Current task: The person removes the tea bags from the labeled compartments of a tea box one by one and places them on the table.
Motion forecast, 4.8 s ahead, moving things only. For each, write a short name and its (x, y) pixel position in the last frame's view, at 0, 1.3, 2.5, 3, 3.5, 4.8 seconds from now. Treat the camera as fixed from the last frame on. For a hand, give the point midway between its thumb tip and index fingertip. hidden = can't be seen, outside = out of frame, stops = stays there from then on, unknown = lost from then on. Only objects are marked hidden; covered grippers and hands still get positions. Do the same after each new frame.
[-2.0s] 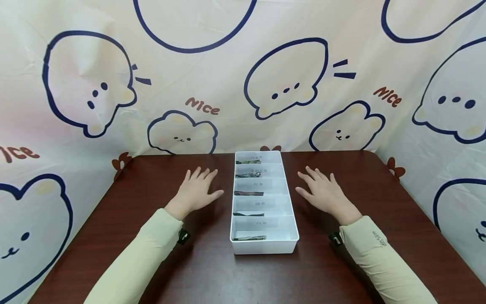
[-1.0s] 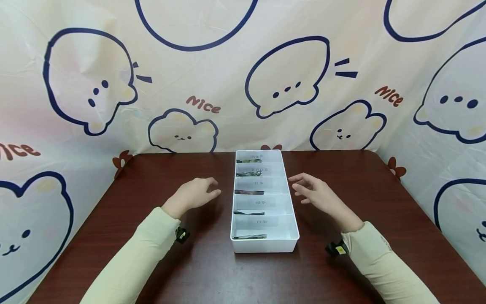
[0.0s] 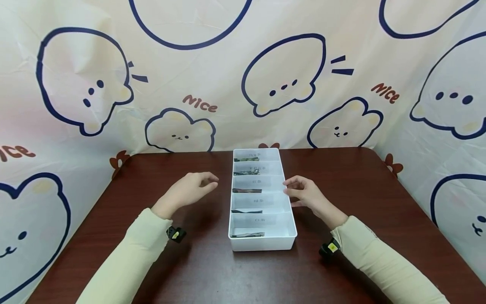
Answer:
white and black tea bag packet: (248, 235) (250, 234) (250, 231) (240, 199) (223, 158) (218, 178)
left hand: (213, 184) (230, 231) (231, 230) (220, 186) (204, 145) (205, 167)

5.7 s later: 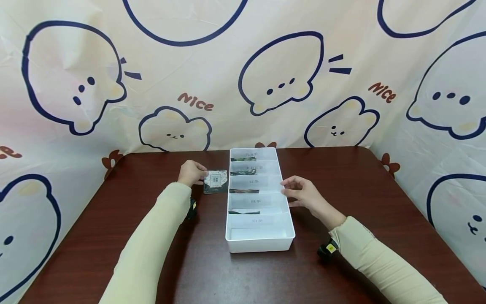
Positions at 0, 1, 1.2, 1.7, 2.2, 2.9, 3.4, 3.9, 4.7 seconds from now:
green and black tea bag packet: (245, 212) (245, 212) (245, 212) (245, 212) (245, 212) (244, 212) (245, 212) (243, 202) (211, 170)
left hand: (203, 173) (203, 174) (203, 171) (210, 155) (223, 189) (227, 213) (229, 213) (226, 194) (196, 153)

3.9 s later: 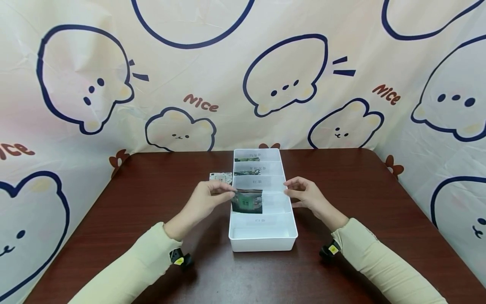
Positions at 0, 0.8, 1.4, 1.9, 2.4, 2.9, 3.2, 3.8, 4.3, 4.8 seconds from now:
green and black tea bag packet: (247, 202) (215, 169) (194, 166) (194, 180) stops
left hand: (230, 193) (201, 153) (179, 154) (181, 169) (181, 173) stops

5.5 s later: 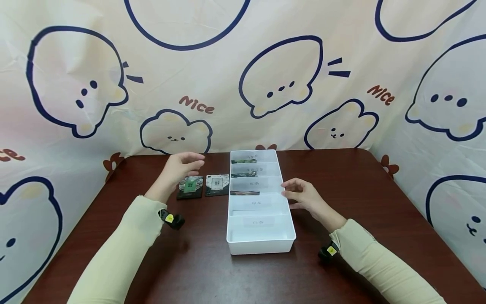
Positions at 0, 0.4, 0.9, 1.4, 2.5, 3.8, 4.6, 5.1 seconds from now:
red and black tea bag packet: (245, 193) (245, 193) (245, 193) (246, 194) (245, 191) (212, 167) (161, 179) (157, 187)
left hand: (199, 161) (222, 178) (228, 191) (230, 195) (231, 188) (193, 151) (142, 165) (141, 173)

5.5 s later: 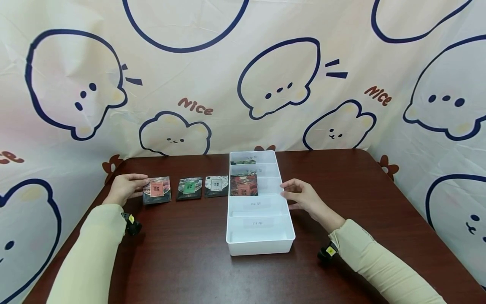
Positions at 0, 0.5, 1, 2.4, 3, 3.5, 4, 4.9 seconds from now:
left hand: (143, 178) (147, 180) (150, 182) (167, 166) (216, 169) (225, 175) (231, 179) (231, 176)

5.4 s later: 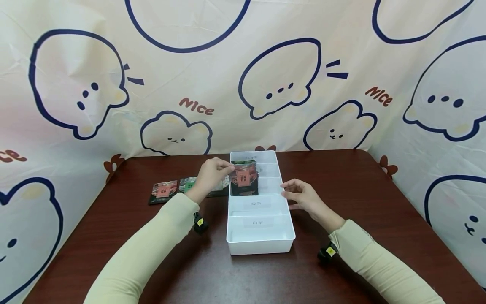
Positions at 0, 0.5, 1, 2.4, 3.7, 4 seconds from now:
red and black tea bag packet: (245, 178) (235, 161) (220, 169) (211, 206) (215, 215) (215, 215)
left hand: (229, 168) (221, 145) (206, 153) (199, 192) (205, 203) (205, 204)

